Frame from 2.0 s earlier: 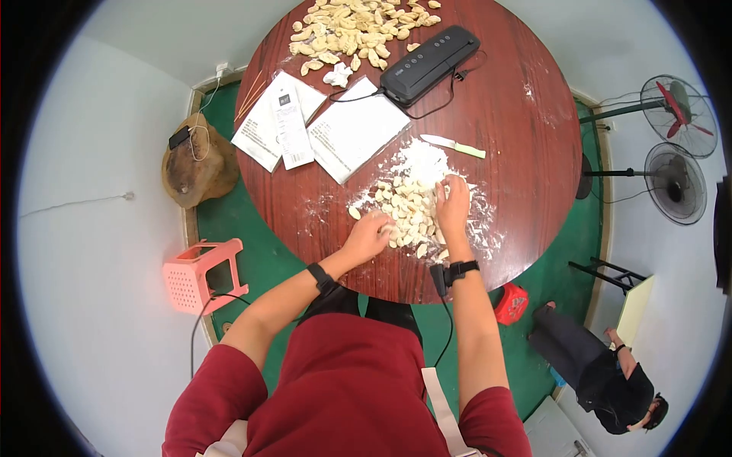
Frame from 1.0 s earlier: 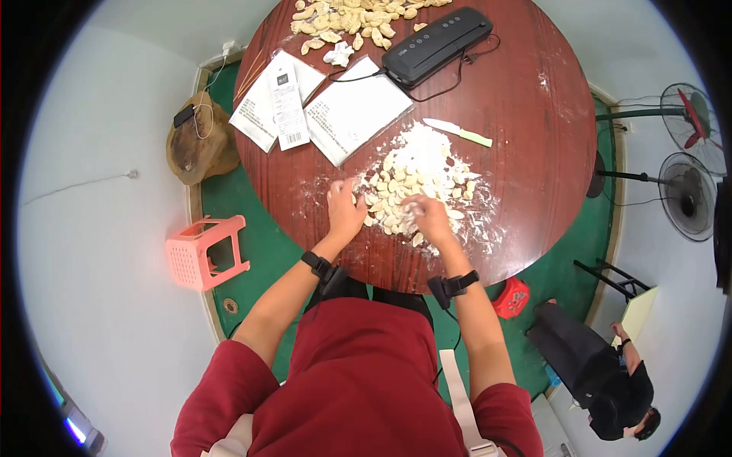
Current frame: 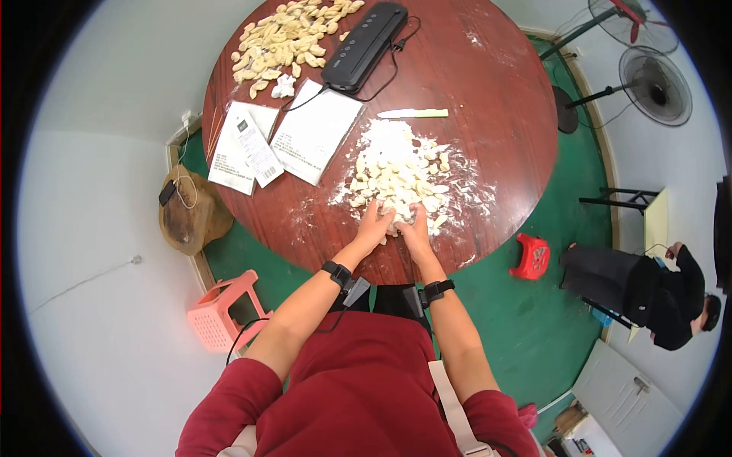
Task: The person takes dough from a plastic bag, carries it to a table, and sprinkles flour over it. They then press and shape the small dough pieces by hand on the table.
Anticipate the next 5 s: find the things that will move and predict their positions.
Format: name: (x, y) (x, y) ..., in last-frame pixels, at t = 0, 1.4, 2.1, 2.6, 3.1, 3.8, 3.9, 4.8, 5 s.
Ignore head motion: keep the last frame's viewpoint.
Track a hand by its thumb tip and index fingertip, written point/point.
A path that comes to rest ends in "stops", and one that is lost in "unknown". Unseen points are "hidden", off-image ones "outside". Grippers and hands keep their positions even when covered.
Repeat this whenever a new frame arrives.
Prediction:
small knife with green handle: (414, 113) (414, 113) (414, 113) (414, 113) (414, 113) (414, 113) (412, 114) (508, 175) (510, 174)
left hand: (394, 211)/(389, 206) (368, 210)/(370, 202) (333, 218)/(331, 206) (350, 207)/(345, 191) (358, 211)/(354, 201) (346, 200)/(341, 198) (346, 203)/(341, 204) (350, 200)/(353, 209) (347, 200)/(345, 208)
right hand: (395, 222)/(407, 207) (449, 171)/(461, 159) (424, 142)/(427, 141) (454, 149)/(459, 146) (460, 170)/(464, 168) (446, 131)/(447, 123) (436, 119)/(437, 108) (501, 196)/(509, 195) (496, 200)/(501, 197)

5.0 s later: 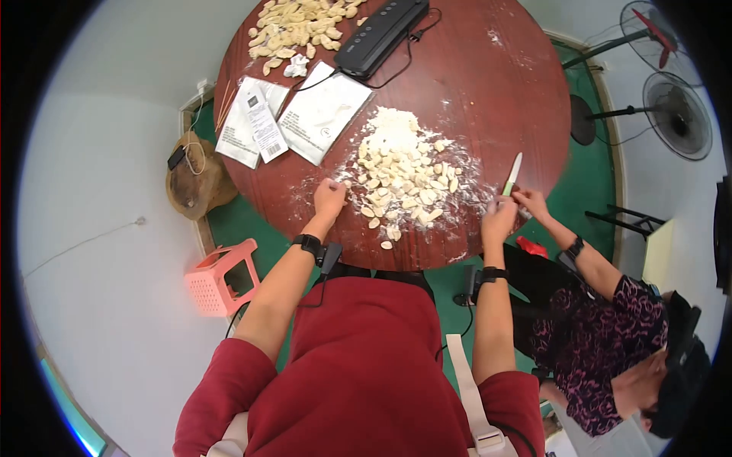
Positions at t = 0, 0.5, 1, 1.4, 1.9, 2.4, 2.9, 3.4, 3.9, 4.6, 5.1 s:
small knife with green handle: (511, 178) (575, 135) stops
left hand: (346, 183)/(343, 190) (341, 186)/(336, 183) (346, 187)/(343, 187) (347, 191)/(345, 178) (365, 238)/(358, 232) (393, 244)/(383, 236) (412, 224)/(398, 208) (390, 208)/(384, 199) (383, 215)/(378, 208) (383, 185)/(391, 186) (358, 198)/(352, 191)
right hand: (494, 202)/(499, 199) (459, 172)/(464, 167) (457, 207)/(461, 204) (454, 216)/(458, 224) (453, 193)/(451, 190) (459, 169)/(456, 159) (427, 195)/(442, 160) (411, 175)/(423, 152) (377, 164)/(383, 144) (399, 189)/(394, 177) (444, 155)/(444, 142)

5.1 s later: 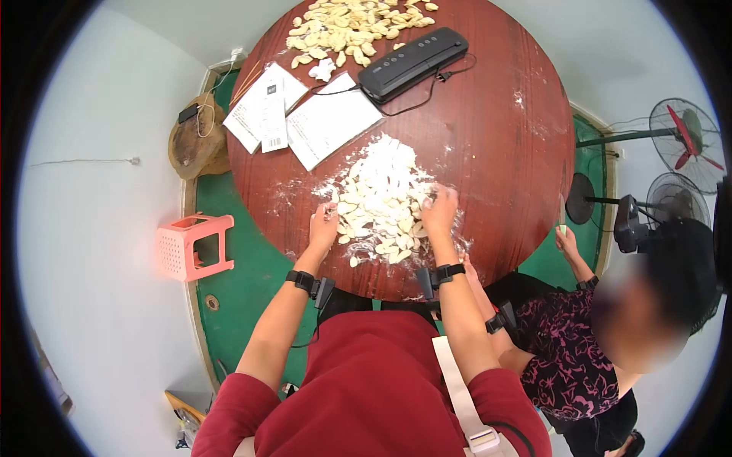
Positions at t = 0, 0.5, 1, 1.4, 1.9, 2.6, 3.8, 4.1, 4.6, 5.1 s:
pile of floured dough pieces: (381, 211) (376, 216) (380, 212) (375, 211) (377, 224) (370, 217) (383, 208) (378, 207) (382, 210) (383, 195)
left hand: (336, 214)/(333, 206) (366, 196)/(368, 197) (345, 202)/(340, 198) (362, 176)/(356, 167) (360, 213)/(363, 208) (353, 211)/(351, 213) (372, 215)/(374, 216) (381, 206)/(390, 210) (340, 245)/(335, 246) (378, 222)/(377, 217)
right hand: (429, 200)/(434, 187) (375, 201)/(385, 195) (420, 191)/(431, 181) (380, 180)/(389, 173) (392, 218)/(391, 200) (373, 212)/(386, 200) (397, 217)/(400, 219) (391, 205)/(392, 199) (434, 248)/(444, 241) (387, 222)/(398, 214)

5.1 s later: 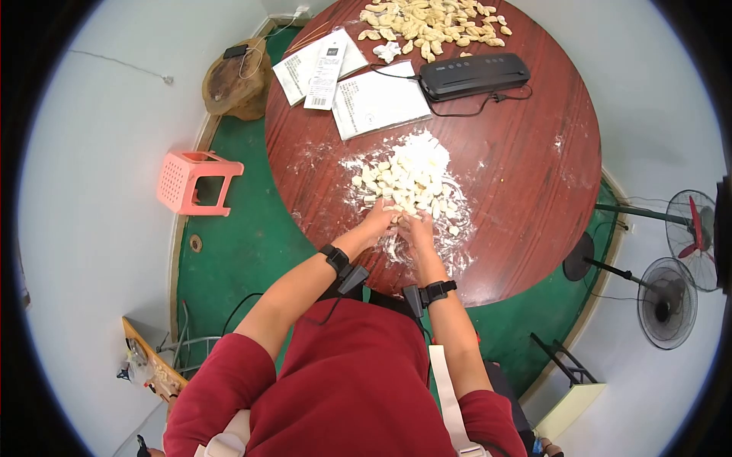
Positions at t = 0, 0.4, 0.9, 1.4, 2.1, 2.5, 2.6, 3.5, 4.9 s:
pile of floured dough pieces: (407, 187) (412, 189) (407, 188) (408, 187) (427, 189) (425, 172) (428, 170) (421, 180) (423, 179)
left hand: (395, 211)/(395, 206) (380, 196)/(385, 186) (386, 175)/(373, 170) (410, 167)/(399, 168) (392, 185)/(405, 168) (392, 202)/(389, 184) (404, 205)/(405, 187) (390, 232)/(391, 220) (391, 176)/(384, 160)
right hand: (404, 214)/(416, 210) (451, 216)/(463, 201) (433, 179)/(447, 178) (400, 186)/(427, 173) (451, 227)/(473, 216) (409, 212)/(432, 203) (410, 202)/(430, 197) (401, 240)/(425, 212) (462, 183)/(471, 172)

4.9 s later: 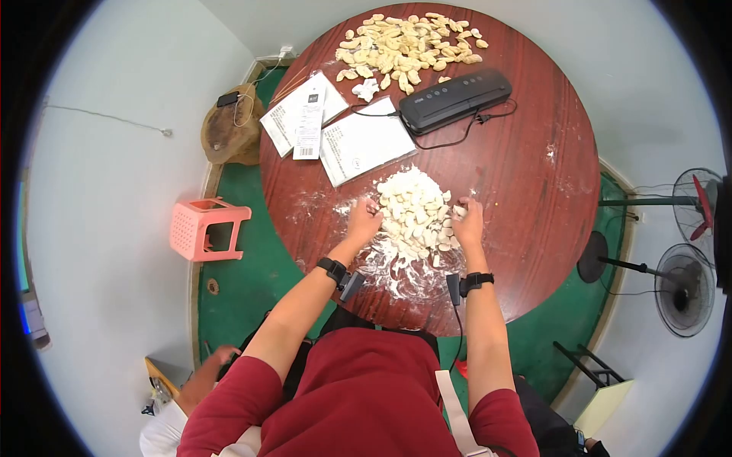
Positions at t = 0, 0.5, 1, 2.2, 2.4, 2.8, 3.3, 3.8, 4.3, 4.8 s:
left hand: (383, 218)/(375, 202) (392, 221)/(397, 210) (383, 229)/(381, 200) (388, 240)/(383, 209) (395, 246)/(395, 213) (400, 243)/(398, 215) (374, 240)/(378, 219) (327, 231)/(331, 214) (301, 227)/(304, 211) (290, 235)/(290, 220)
right hand: (454, 214)/(462, 201) (445, 217)/(442, 208) (403, 196)/(418, 175) (421, 238)/(435, 216) (435, 241)/(450, 224) (450, 245)/(460, 236) (446, 233)/(455, 227) (430, 286)/(436, 274) (428, 282)/(426, 277) (444, 264)/(454, 253)

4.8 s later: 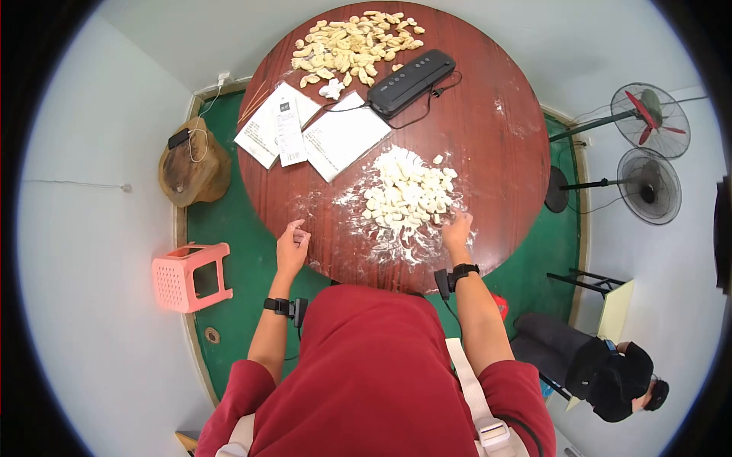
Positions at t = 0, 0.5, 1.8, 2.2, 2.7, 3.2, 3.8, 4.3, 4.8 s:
left hand: (307, 235)/(302, 221) (317, 238)/(316, 229) (399, 222)/(398, 224) (396, 241)/(396, 241) (406, 241)/(414, 232) (385, 239)/(394, 231) (372, 231)/(376, 221) (357, 228)/(361, 220) (360, 211)/(363, 206)
right hand: (446, 219)/(451, 207) (406, 198)/(407, 188) (408, 241)/(419, 224) (396, 246)/(402, 235) (435, 252)/(438, 243) (427, 246)/(429, 242) (447, 223)/(464, 223) stops

